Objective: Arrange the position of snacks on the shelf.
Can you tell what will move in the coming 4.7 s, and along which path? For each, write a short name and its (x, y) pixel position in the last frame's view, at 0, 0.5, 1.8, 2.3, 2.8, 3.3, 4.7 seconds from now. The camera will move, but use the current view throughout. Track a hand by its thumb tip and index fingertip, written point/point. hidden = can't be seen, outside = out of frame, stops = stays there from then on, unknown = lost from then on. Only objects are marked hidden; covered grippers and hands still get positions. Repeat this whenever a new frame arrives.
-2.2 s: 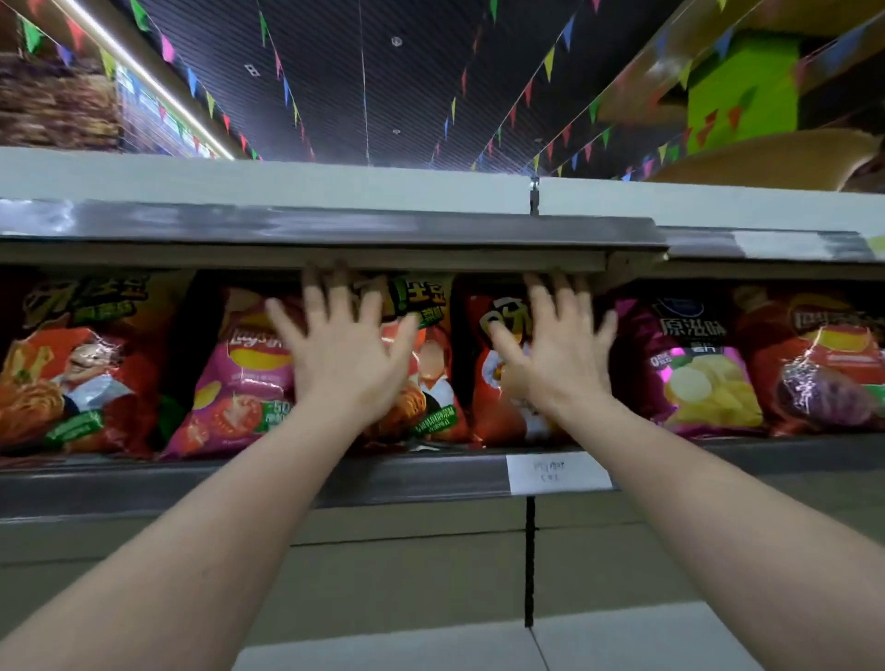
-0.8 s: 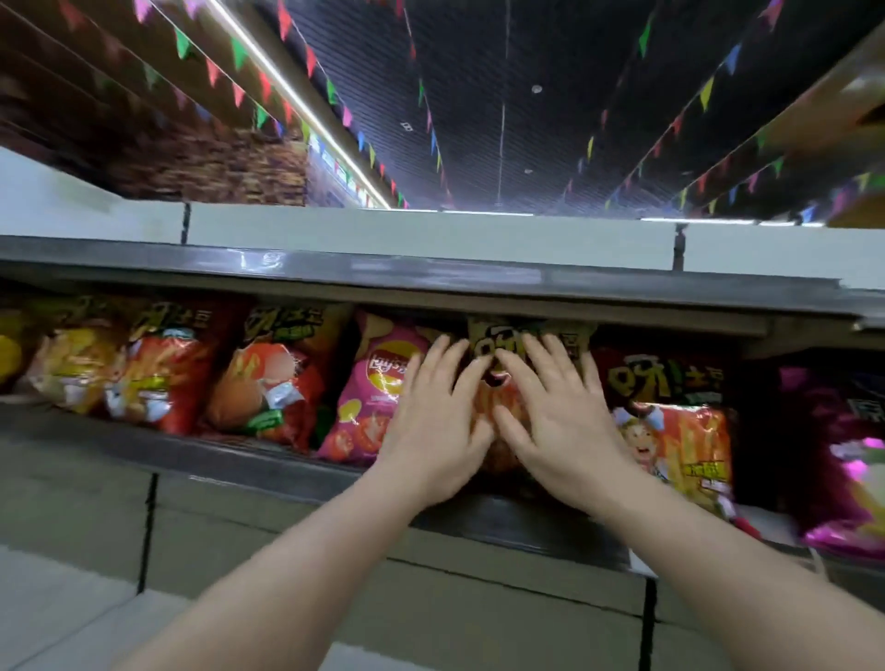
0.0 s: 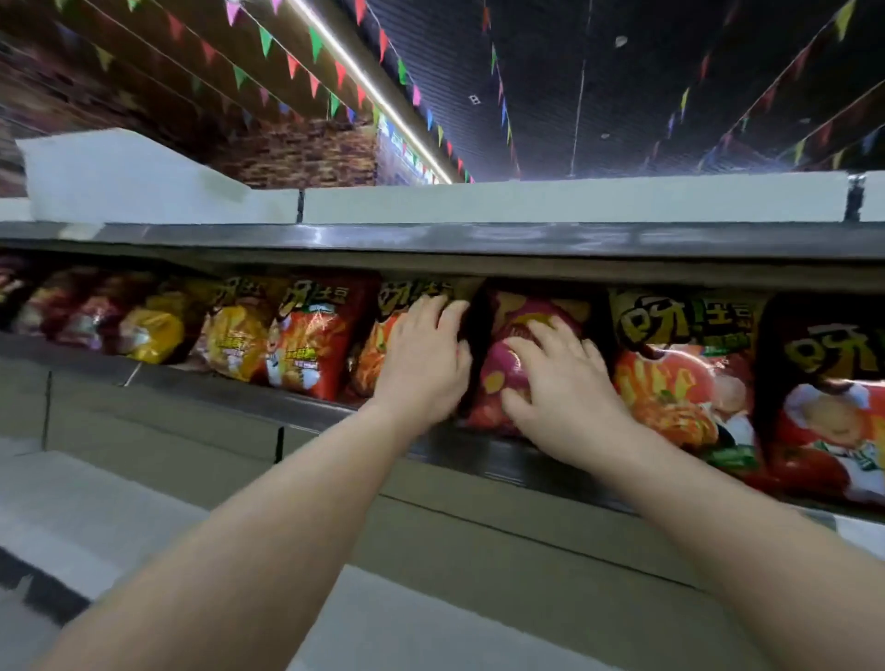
orange kimchi potato-stick bag: (404, 346) (430, 353) (418, 348) (418, 348) (418, 348) hidden hidden
red tomato potato-stick bag: (312, 338) (321, 338) (264, 328) (284, 331) (281, 330) (210, 316) hidden
yellow potato-stick bag: (238, 329) (238, 329) (230, 324) (270, 336) (253, 327) stops
yellow potato-stick bag: (159, 325) (159, 325) (159, 325) (159, 325) (159, 325) (161, 315) (179, 325)
left hand: (463, 332)/(459, 290) (356, 340)/(346, 328) (243, 330)/(244, 298) (276, 336)/(282, 313) (255, 330)/(262, 297) (154, 297)/(161, 274) (100, 285)/(106, 284)
right hand: (500, 377)/(497, 325) (368, 345)/(399, 319) (259, 336)/(272, 301) (267, 331)/(324, 317) (279, 337)/(321, 306) (157, 304)/(182, 276) (126, 292)/(170, 288)

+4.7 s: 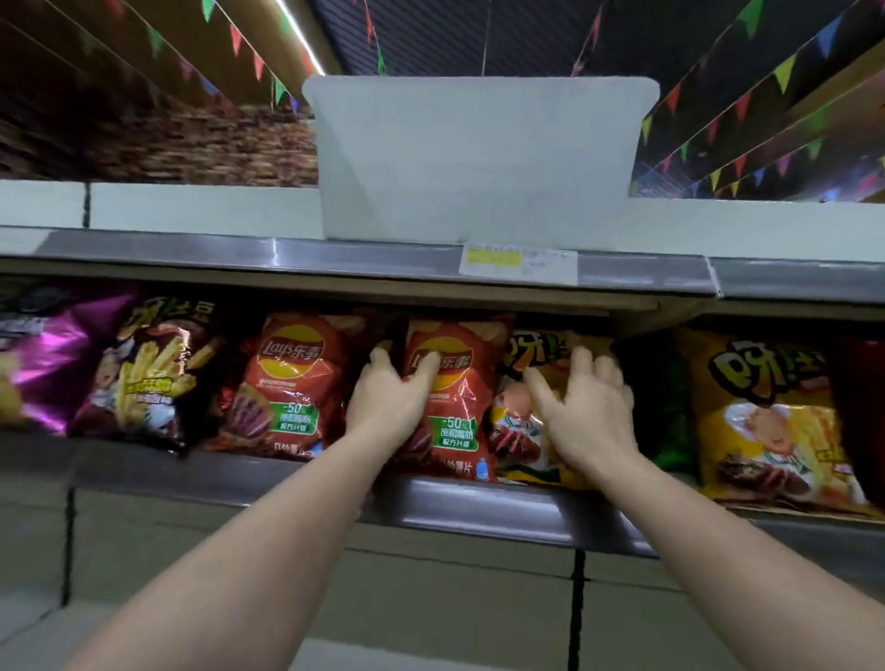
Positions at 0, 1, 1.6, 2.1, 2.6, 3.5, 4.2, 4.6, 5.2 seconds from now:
red Lay's chip bag: (286, 385) (332, 387) (283, 381) (293, 381) (287, 385) stops
black potato-stick bag: (149, 371) (149, 371) (150, 368) (217, 371) (157, 365) (167, 368) (172, 367) (158, 369) (158, 369)
purple Oishi chip bag: (42, 357) (42, 357) (42, 357) (42, 357) (42, 357) (80, 358) (70, 361) (78, 355) (78, 355)
orange kimchi potato-stick bag: hidden outside outside outside outside outside outside outside (41, 360)
left hand: (428, 350)/(383, 342) (292, 335)/(309, 369) (140, 319)/(140, 296) (158, 329)/(171, 346) (103, 329)/(115, 306) (62, 319)/(88, 338) (26, 321)/(33, 294) outside (31, 288)/(60, 310)
right hand: (530, 366)/(566, 352) (346, 371)/(423, 354) (257, 364)/(310, 330) (189, 344)/(273, 329) (198, 348)/(257, 321) (61, 342)/(140, 303) (68, 335)/(146, 303) outside outside

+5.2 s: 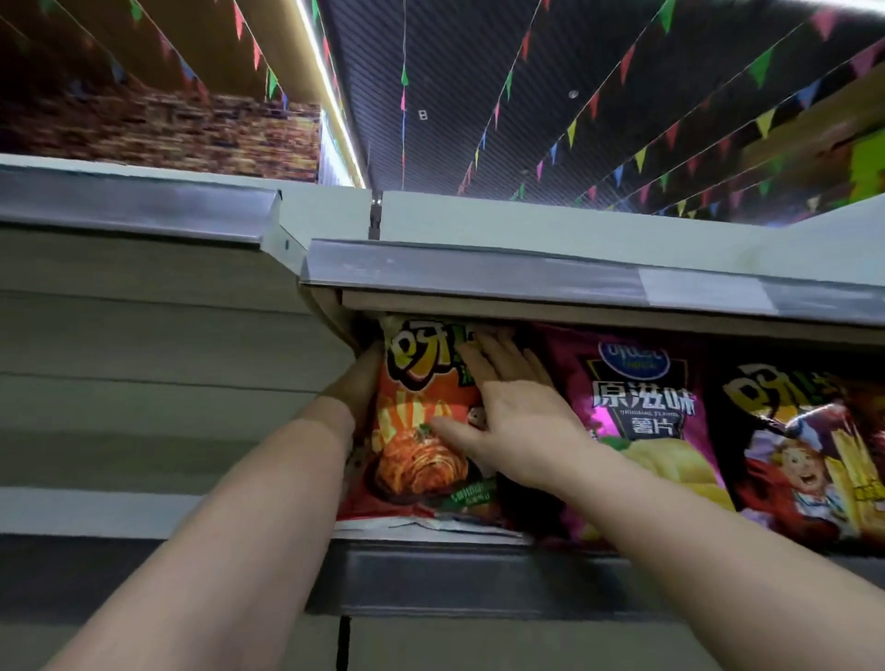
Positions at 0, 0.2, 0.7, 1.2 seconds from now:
purple Oishi chip bag: (639, 436) (639, 436) (645, 440) (594, 432)
orange kimchi potato-stick bag: (431, 426) (446, 429) (466, 429) (446, 428)
left hand: (401, 330)/(433, 358) (407, 333)/(450, 367) (422, 338)/(406, 357) (580, 402)/(502, 408)
right hand: (424, 416)/(453, 330) (445, 416)/(469, 334) (525, 403)/(527, 351) (566, 406)/(564, 364)

